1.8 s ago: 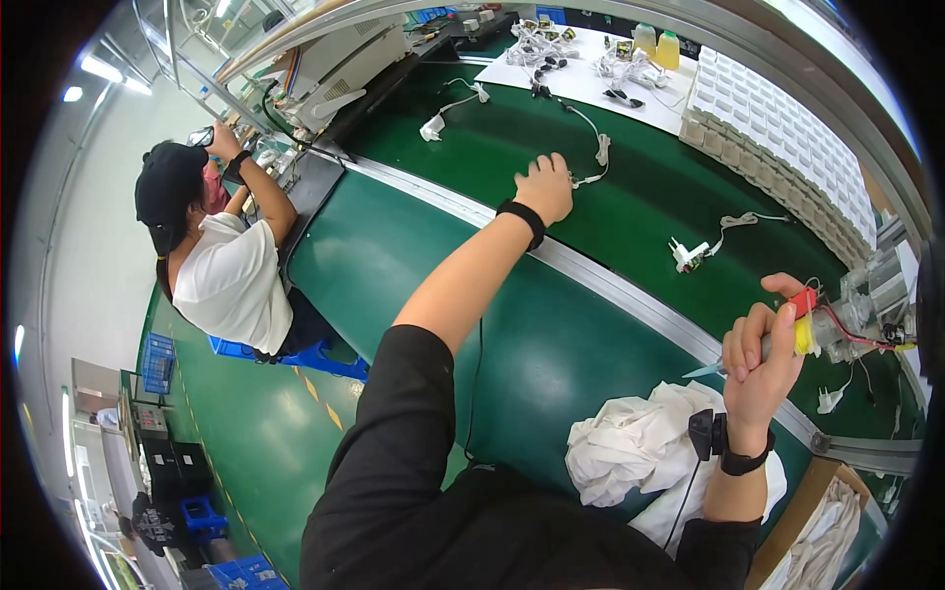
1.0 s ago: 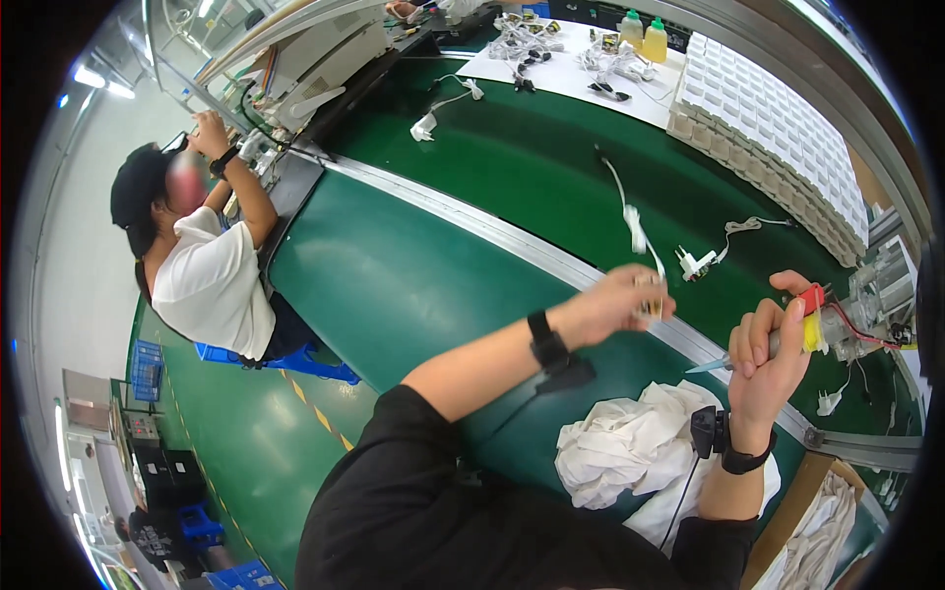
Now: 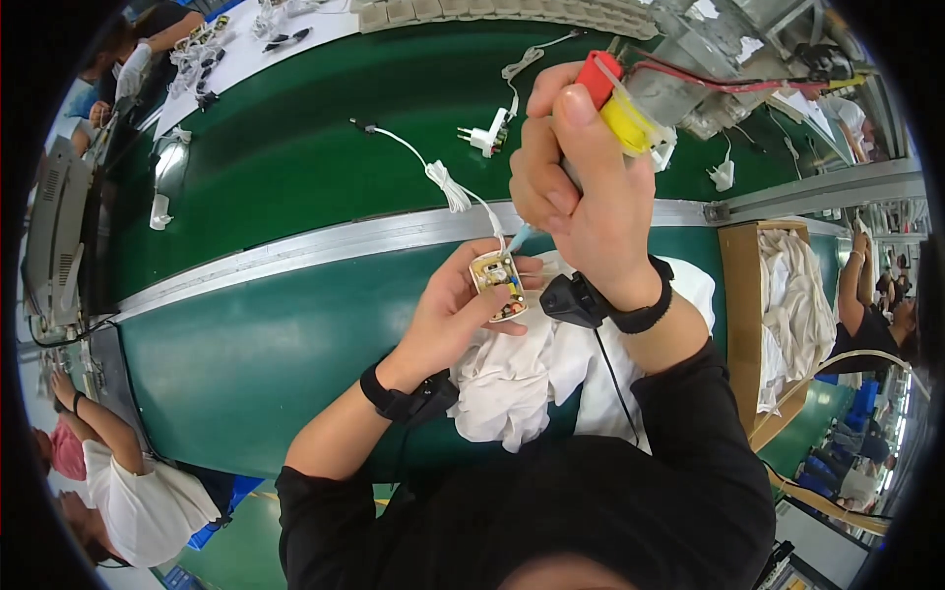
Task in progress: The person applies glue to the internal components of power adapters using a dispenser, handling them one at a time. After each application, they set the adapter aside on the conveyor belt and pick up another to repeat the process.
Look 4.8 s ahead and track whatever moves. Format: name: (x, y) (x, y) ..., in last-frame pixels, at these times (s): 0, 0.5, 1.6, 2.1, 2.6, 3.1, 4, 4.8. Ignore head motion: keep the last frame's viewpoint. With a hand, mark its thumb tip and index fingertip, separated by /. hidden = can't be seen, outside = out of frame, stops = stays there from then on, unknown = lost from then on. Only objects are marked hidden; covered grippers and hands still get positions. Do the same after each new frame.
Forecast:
glue dispenser with blue nozzle: (632, 124) (620, 127) (606, 137) (599, 164) (633, 149) (597, 125) (605, 127) (595, 133)
white power adapter with cable: (498, 285) hidden (446, 268) (461, 279) (454, 288) (368, 153) (359, 151) (359, 151)
white power adapter with cable: (160, 212) (160, 212) (160, 212) (160, 212) (160, 212) (160, 212) (285, 201) (373, 258)
right hand: (574, 84)/(529, 99) (558, 88)/(542, 133) (540, 88)/(504, 129) (539, 116)/(493, 160) (558, 109)/(478, 98) (527, 94)/(462, 90) (531, 97)/(484, 97) (518, 96)/(503, 132)

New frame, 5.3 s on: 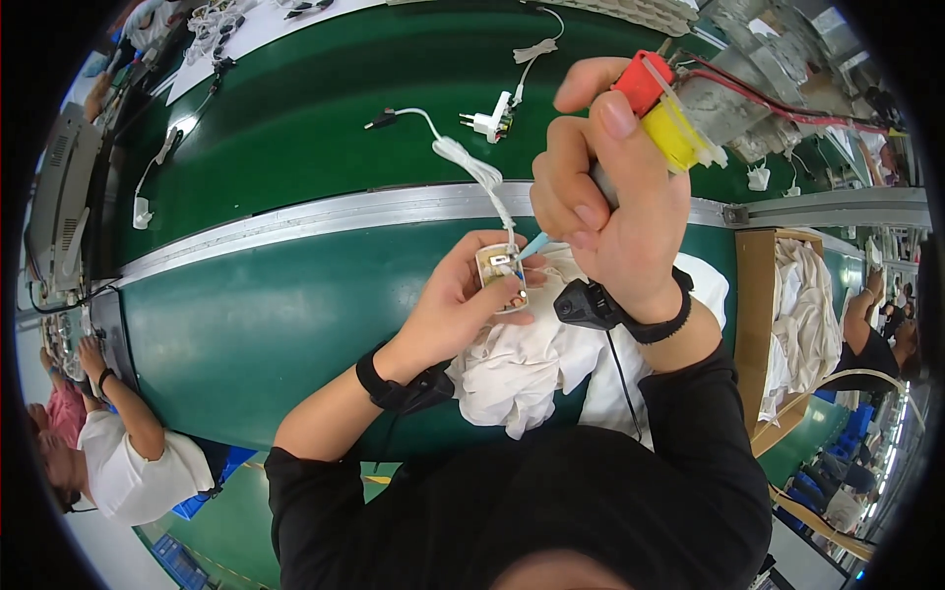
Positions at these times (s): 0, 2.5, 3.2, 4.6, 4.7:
white power adapter with cable: (502, 279) (469, 93) (432, 110) (467, 110) (467, 110)
white power adapter with cable: (142, 212) (142, 212) (142, 212) (362, 194) (435, 237)
left hand: (519, 283)/(527, 242) (466, 99)/(483, 85) (442, 129)/(419, 92) (368, 168)/(377, 151) (437, 214)/(444, 189)
right hand: (621, 85)/(568, 99) (605, 85)/(520, 89) (596, 88)/(529, 92) (619, 82)/(551, 82) (618, 77)/(550, 82)

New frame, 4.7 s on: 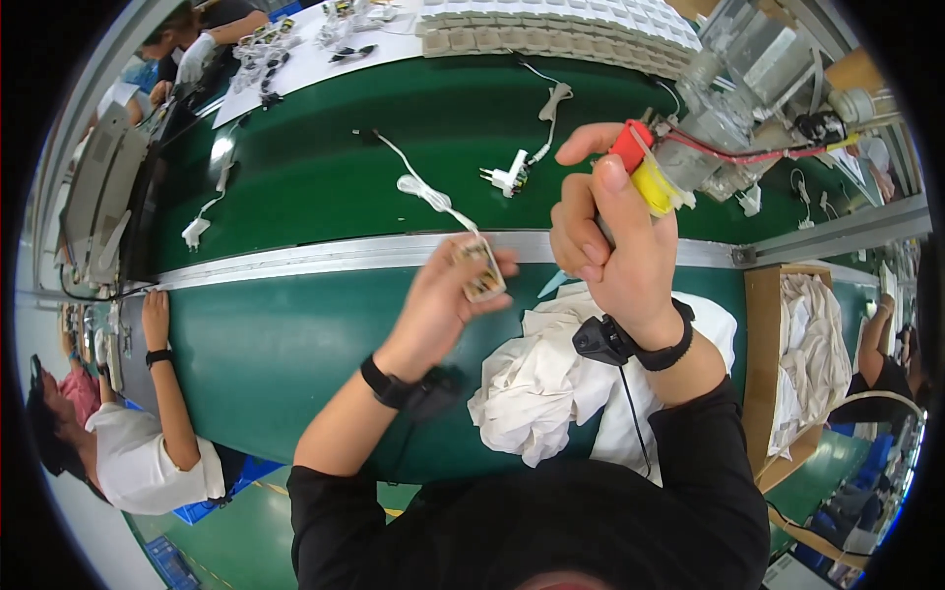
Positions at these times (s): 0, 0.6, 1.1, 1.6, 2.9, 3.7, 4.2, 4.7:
glue dispenser with blue nozzle: (657, 183) (650, 185) (649, 185) (639, 206) (631, 221) (587, 192) (553, 162) (535, 151)
white power adapter with cable: (478, 271) (522, 308) (520, 311) (499, 292) hidden hidden (567, 181) (567, 181)
left hand: (477, 254)/(483, 234) (537, 329)/(546, 284) (533, 328)/(542, 286) (508, 300)/(520, 263) unknown
right hand: (615, 150)/(569, 153) (605, 150)/(578, 177) (610, 149)/(573, 169) (603, 169)/(569, 190) (589, 212)/(554, 210) (542, 180)/(524, 168) (525, 156)/(501, 161) (502, 147)/(484, 150)

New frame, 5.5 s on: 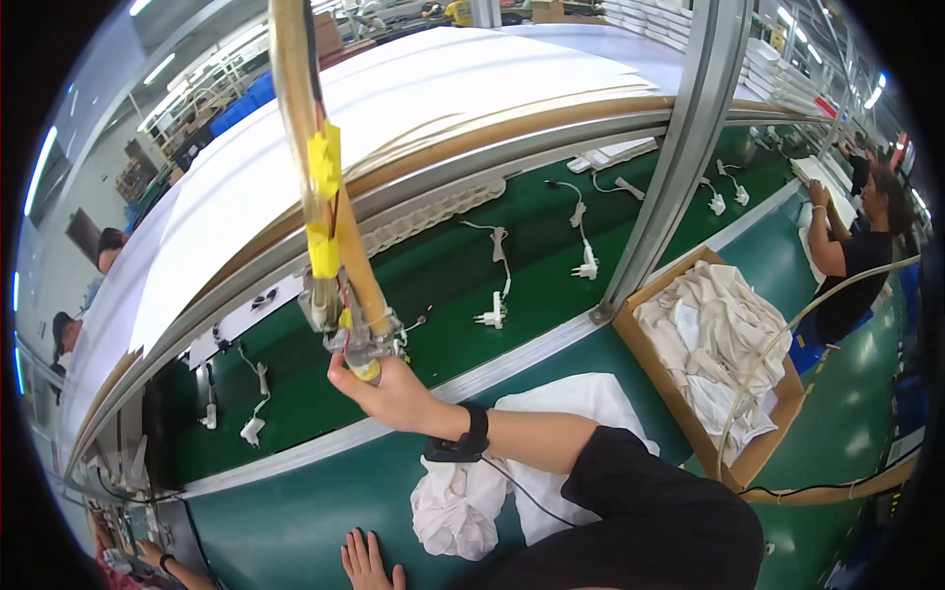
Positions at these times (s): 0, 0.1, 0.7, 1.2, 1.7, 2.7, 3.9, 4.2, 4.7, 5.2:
white power adapter with cable: (253, 429) (253, 429) (253, 429) (253, 429) (253, 429) (253, 429) (314, 416) (380, 448) (382, 458) (371, 458)
left hand: (402, 570)/(369, 536) (401, 569)/(370, 536) (394, 569)/(365, 537) (398, 567)/(367, 536) (411, 573)/(380, 538) (402, 574)/(378, 541) (320, 397)/(316, 396) (384, 431)/(393, 419) (404, 457)/(407, 428) (400, 461)/(403, 428)
right hand: (333, 372)/(336, 374) (331, 376)/(333, 377) (318, 380)/(326, 385) (323, 378)/(329, 380) (347, 379)/(345, 382) (318, 380)/(317, 385) (319, 380)/(320, 383) (319, 362)/(330, 374) (309, 355)/(321, 367) (314, 356)/(323, 365)

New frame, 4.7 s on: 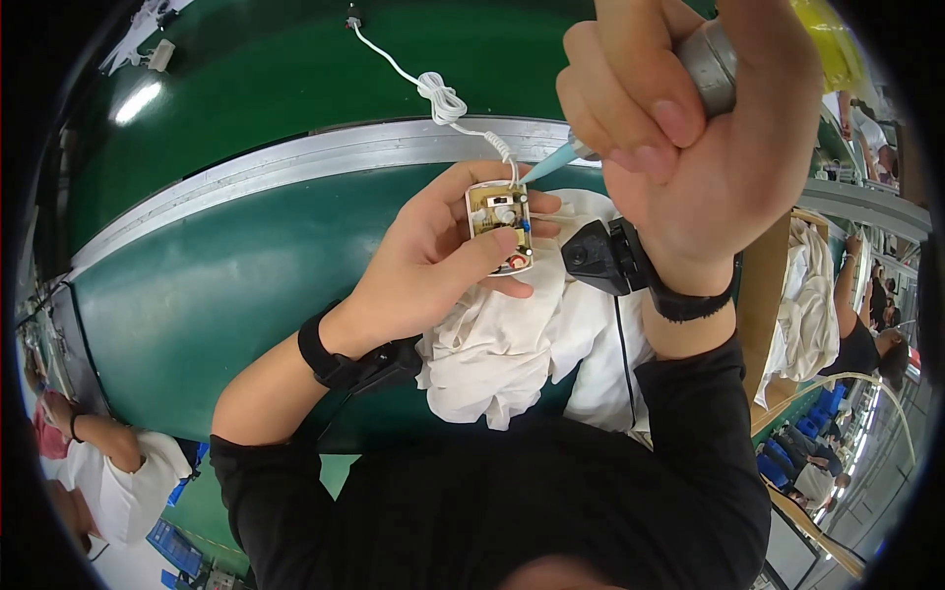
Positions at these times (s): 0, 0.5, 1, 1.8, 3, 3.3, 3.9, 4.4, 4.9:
glue dispenser with blue nozzle: (820, 44) (828, 54) (839, 82) (803, 93) (808, 81) (785, 71) (785, 76) (823, 60) (826, 58)
white power adapter with cable: (499, 227) (499, 230) (462, 187) (485, 192) (478, 47) stops
white power adapter with cable: (160, 56) (160, 56) (160, 56) (160, 56) (160, 56) (213, 6) (242, 30) (382, 163) (454, 284)
left hand: (514, 233)/(529, 173) (514, 240)/(530, 171) (462, 183)/(485, 132) (455, 177)/(503, 134) outside outside (266, 23)/(250, 26) (342, 123)/(371, 114) (483, 268)/(497, 210)

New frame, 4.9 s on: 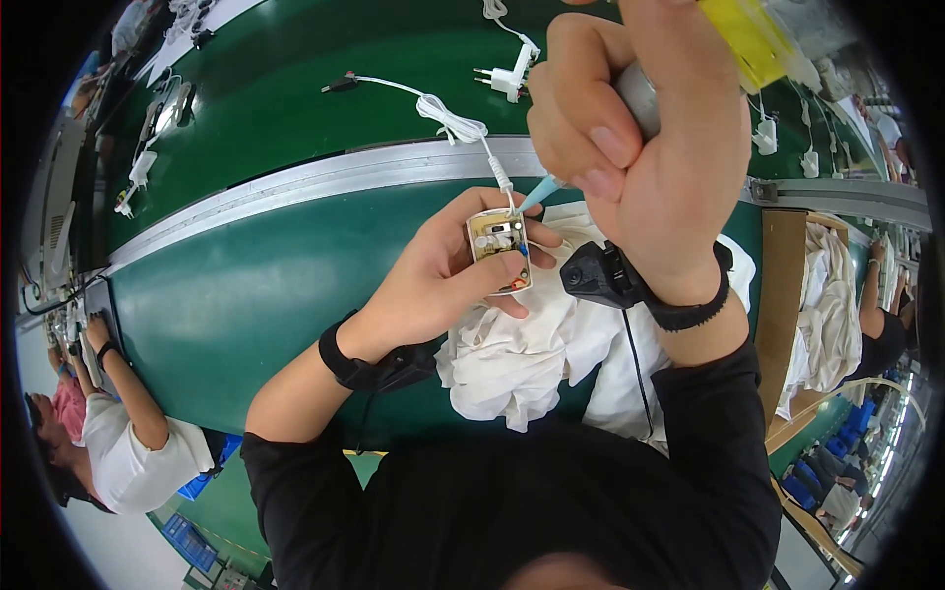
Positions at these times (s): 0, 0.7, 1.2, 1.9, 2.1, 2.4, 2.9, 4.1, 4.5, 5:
glue dispenser with blue nozzle: (746, 40) (782, 68) (785, 86) (786, 110) (804, 108) (791, 97) (798, 109) (775, 67) (758, 67) hidden
white power adapter with cable: (499, 251) (489, 243) (466, 240) (485, 249) (493, 247) (462, 48) (527, 71) stops
white power adapter with cable: (142, 167) (142, 167) (142, 167) (142, 167) (142, 167) (142, 167) (142, 167) (576, 266) (517, 284) (512, 257)
left hand: (521, 259)/(533, 213) (506, 240)/(523, 196) (485, 218)/(510, 175) (479, 213)/(523, 181) (488, 213)/(522, 176) (490, 36)/(495, 6) (407, 39)/(395, 4) (525, 237)/(533, 198) (526, 268)/(544, 208) (511, 250)/(531, 192)
right hand: outside outside/(581, 21) outside/(529, 32) (598, 3)/(515, 50) outside/(516, 38) outside/(541, 1) outside outside/(627, 28) outside/(630, 75) unknown

